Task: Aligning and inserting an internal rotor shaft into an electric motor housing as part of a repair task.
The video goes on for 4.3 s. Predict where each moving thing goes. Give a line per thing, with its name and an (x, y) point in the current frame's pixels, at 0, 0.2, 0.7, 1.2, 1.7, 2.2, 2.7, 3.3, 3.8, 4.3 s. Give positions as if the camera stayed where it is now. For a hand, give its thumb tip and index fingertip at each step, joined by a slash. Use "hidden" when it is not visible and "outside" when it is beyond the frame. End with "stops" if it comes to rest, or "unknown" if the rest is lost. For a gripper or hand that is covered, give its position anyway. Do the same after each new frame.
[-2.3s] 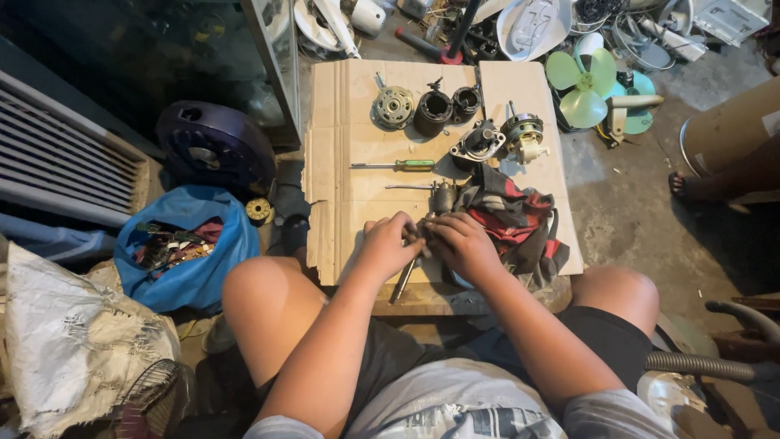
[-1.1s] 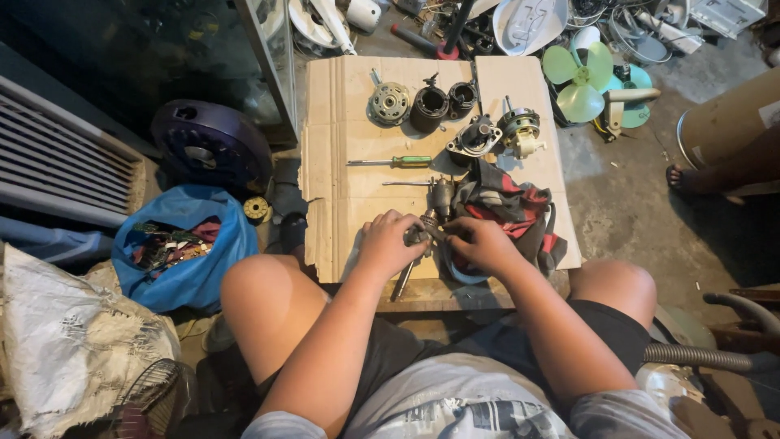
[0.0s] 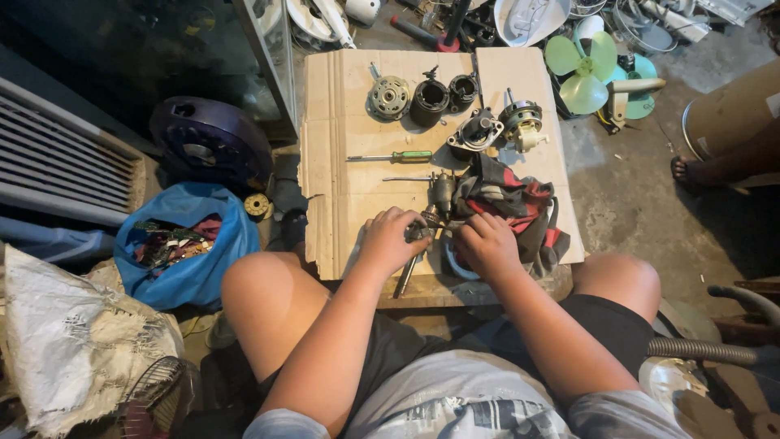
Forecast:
left hand: (429, 241)/(423, 225) (428, 241)/(423, 225) (428, 240)/(422, 225) (431, 254)/(420, 220) (426, 255)/(418, 212) (431, 257)/(420, 213) (432, 255)/(418, 213) (429, 253)/(416, 213) (429, 254)/(417, 213) (436, 254)/(419, 211)
right hand: (453, 235)/(463, 235) (452, 233)/(459, 228) (451, 236)/(464, 226) (423, 238)/(419, 230) (428, 240)/(428, 234) (430, 240)/(427, 233) (430, 238)/(425, 231) (435, 237)/(425, 233) (431, 235)/(423, 232) (434, 229)/(425, 226)

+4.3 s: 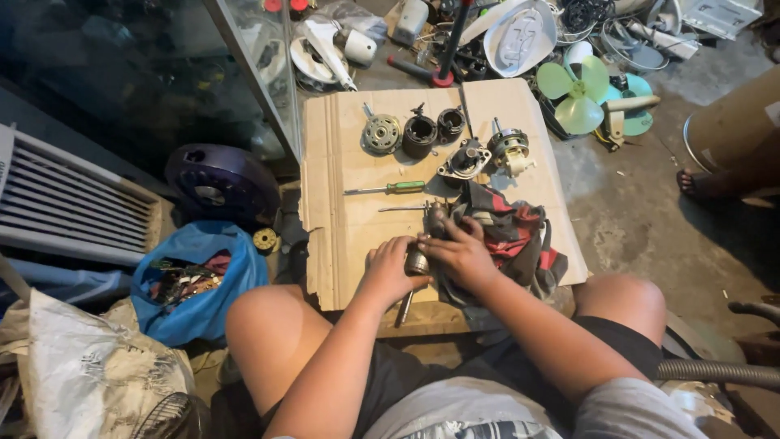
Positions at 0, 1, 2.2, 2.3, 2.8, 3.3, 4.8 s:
dark metal cylindrical motor rotor assembly: (416, 259) (417, 259) (428, 264) stops
left hand: (432, 284)/(415, 242) (425, 282)/(424, 241) (444, 283)/(426, 243) (446, 283)/(429, 242) (444, 283)/(430, 241) (449, 285)/(433, 240) (440, 291)/(419, 266)
right hand: (429, 259)/(421, 257) (426, 274)/(418, 269) (435, 271)/(428, 263) (439, 267)/(431, 259) (442, 274)/(430, 264) (450, 267)/(442, 266) (443, 277)/(438, 272)

